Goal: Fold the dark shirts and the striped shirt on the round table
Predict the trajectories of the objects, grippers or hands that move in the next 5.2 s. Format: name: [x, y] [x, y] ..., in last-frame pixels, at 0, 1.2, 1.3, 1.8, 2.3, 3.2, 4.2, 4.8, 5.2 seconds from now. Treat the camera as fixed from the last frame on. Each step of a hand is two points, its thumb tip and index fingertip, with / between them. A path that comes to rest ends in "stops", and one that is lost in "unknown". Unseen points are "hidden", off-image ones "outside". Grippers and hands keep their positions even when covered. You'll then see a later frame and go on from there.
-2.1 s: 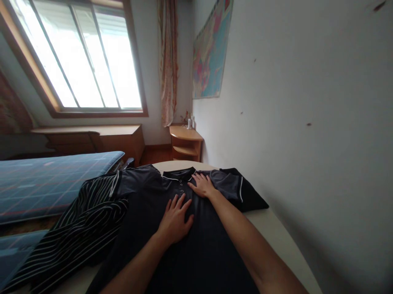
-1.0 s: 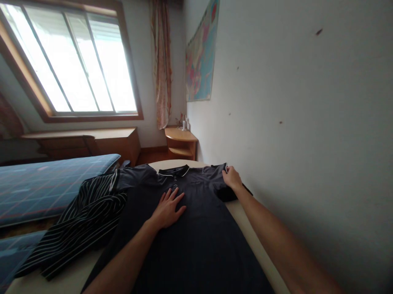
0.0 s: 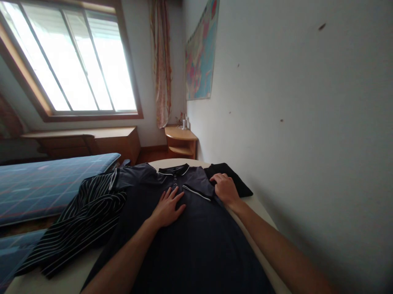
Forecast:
navy polo shirt with white trim: [177, 220] [177, 221] [176, 221] [174, 223] [171, 226] [171, 231] [169, 227] [164, 232] [161, 236]
left hand: [185, 206]/[184, 193] [184, 206]/[187, 194] [184, 206]/[187, 194] [182, 204]/[184, 191] [181, 204]/[188, 195] [181, 198]/[184, 193] [182, 192]/[182, 184] [215, 292]/[222, 264] outside/[239, 292]
right hand: [217, 184]/[210, 182] [218, 186]/[215, 184] [216, 185]/[213, 181] [194, 184]/[192, 179] [191, 200]/[189, 196] outside/[184, 253] [218, 283]/[194, 239] [208, 217]/[206, 217] [208, 217]/[205, 215]

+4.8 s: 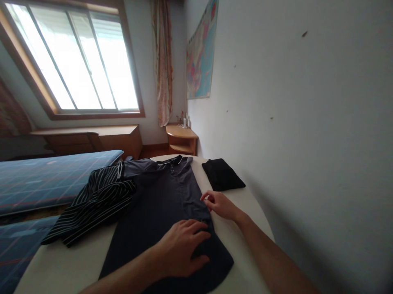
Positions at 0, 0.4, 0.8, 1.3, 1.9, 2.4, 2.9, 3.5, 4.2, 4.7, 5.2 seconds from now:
navy polo shirt with white trim: [165, 212] [162, 216] [162, 216] [163, 216] [166, 221] [167, 218] [167, 210] [168, 210] [169, 207] stops
left hand: [206, 257]/[212, 238] [224, 273]/[226, 259] [224, 278]/[223, 277] [205, 281]/[205, 277] [197, 276]/[212, 243] [198, 266]/[208, 238] [190, 259]/[205, 233] [190, 260]/[205, 230] [190, 243]/[204, 231] [193, 242]/[204, 232] [193, 239]/[203, 230]
right hand: [203, 202]/[201, 203] [204, 203]/[201, 202] [205, 203]/[201, 202] [199, 209]/[195, 206] [196, 211]/[194, 212] [189, 191]/[186, 190] [186, 185]/[183, 185] [183, 187]/[178, 183] [199, 161]/[197, 162] [189, 161]/[188, 161] [197, 162]/[195, 162]

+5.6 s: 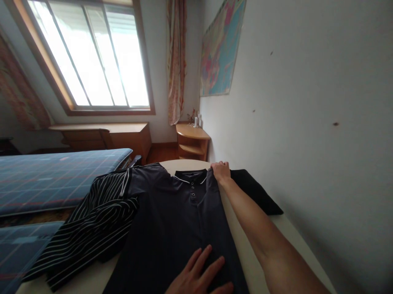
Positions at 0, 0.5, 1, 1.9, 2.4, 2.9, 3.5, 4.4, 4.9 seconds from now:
navy polo shirt with white trim: [181, 225] [179, 226] [181, 242] [195, 256] [191, 247] [187, 237] [187, 235] [190, 238] [190, 237]
left hand: outside/[232, 285] outside/[232, 286] outside outside [149, 200]/[148, 189] [140, 188]/[139, 182] [139, 186]/[134, 175] [171, 219]/[173, 213] [143, 227]/[157, 215]
right hand: [213, 166]/[211, 169] [205, 179]/[206, 175] [199, 208]/[203, 195] [208, 209]/[213, 196] [202, 193]/[209, 189] [181, 184]/[178, 181] [169, 186]/[171, 179] [167, 186]/[173, 183] [176, 178]/[174, 180]

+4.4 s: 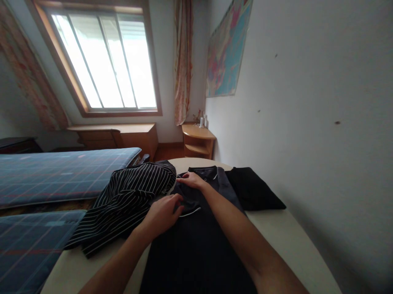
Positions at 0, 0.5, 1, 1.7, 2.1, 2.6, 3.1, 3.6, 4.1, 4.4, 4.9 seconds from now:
navy polo shirt with white trim: [198, 225] [198, 226] [198, 225] [197, 229] [198, 229] [198, 227] [198, 230] [200, 228] [205, 230] [216, 231] [222, 235]
left hand: [181, 207]/[183, 202] [157, 213]/[169, 205] [158, 206]/[164, 206] [158, 207]/[163, 207] [163, 206]/[163, 208] [160, 204]/[161, 208] [165, 206]/[167, 210] [169, 211]/[172, 210] [176, 210]/[176, 204] [199, 212]/[200, 205] [207, 226]/[208, 210]
right hand: [176, 180]/[182, 178] [184, 174]/[182, 176] [177, 175]/[175, 167] [183, 188]/[181, 183] [180, 185]/[184, 175] [182, 179]/[185, 175] [168, 191]/[175, 181] [175, 190]/[172, 180] [181, 184]/[179, 174] [193, 180]/[191, 170] [208, 189]/[203, 182]

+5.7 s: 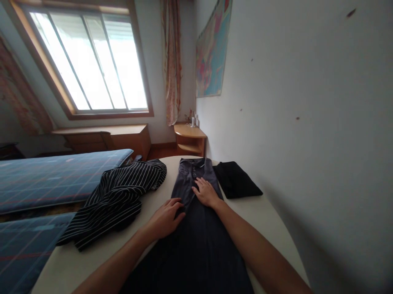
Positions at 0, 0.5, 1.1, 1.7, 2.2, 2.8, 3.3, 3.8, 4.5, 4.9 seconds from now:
navy polo shirt with white trim: [200, 217] [198, 224] [198, 225] [199, 225] [199, 224] [198, 222] [198, 220] [198, 221] stops
left hand: [183, 213]/[185, 207] [163, 252]/[167, 232] [180, 275]/[196, 277] [191, 274]/[195, 280] [200, 287]/[212, 281] [211, 285]/[212, 283] outside [191, 279]/[200, 282] [201, 283]/[206, 284] [203, 292]/[217, 274]
right hand: [193, 187]/[194, 181] [201, 192]/[196, 189] [200, 193]/[195, 189] [199, 191]/[193, 186] [204, 186]/[197, 181] [200, 180]/[195, 180] [198, 184]/[193, 178] [195, 186]/[195, 183] [192, 182]/[191, 179] [193, 184]/[192, 179]

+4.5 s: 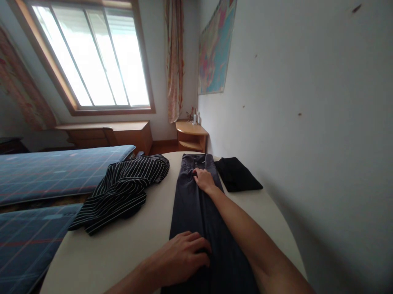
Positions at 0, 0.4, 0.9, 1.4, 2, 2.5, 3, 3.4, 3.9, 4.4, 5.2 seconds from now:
navy polo shirt with white trim: [200, 212] [201, 213] [205, 219] [206, 214] [204, 209] [205, 211] [204, 210] [203, 212] [203, 213] [201, 206] [202, 212]
left hand: [204, 265]/[209, 266] [206, 272]/[219, 257] outside/[234, 285] [190, 211]/[195, 194] [190, 212]/[196, 195] [191, 214]/[197, 195] [191, 214]/[197, 194] [192, 214]/[197, 195] [191, 210]/[196, 193] [190, 189]/[193, 179] [201, 228]/[202, 207]
right hand: [195, 176]/[194, 173] [196, 178]/[195, 174] [195, 187]/[197, 187] [189, 167]/[192, 165] [179, 160]/[182, 162] [187, 160]/[190, 163] [186, 162]/[188, 161] [189, 163]/[189, 161] [196, 189]/[200, 179] [199, 175]/[199, 171] [200, 190]/[202, 182]

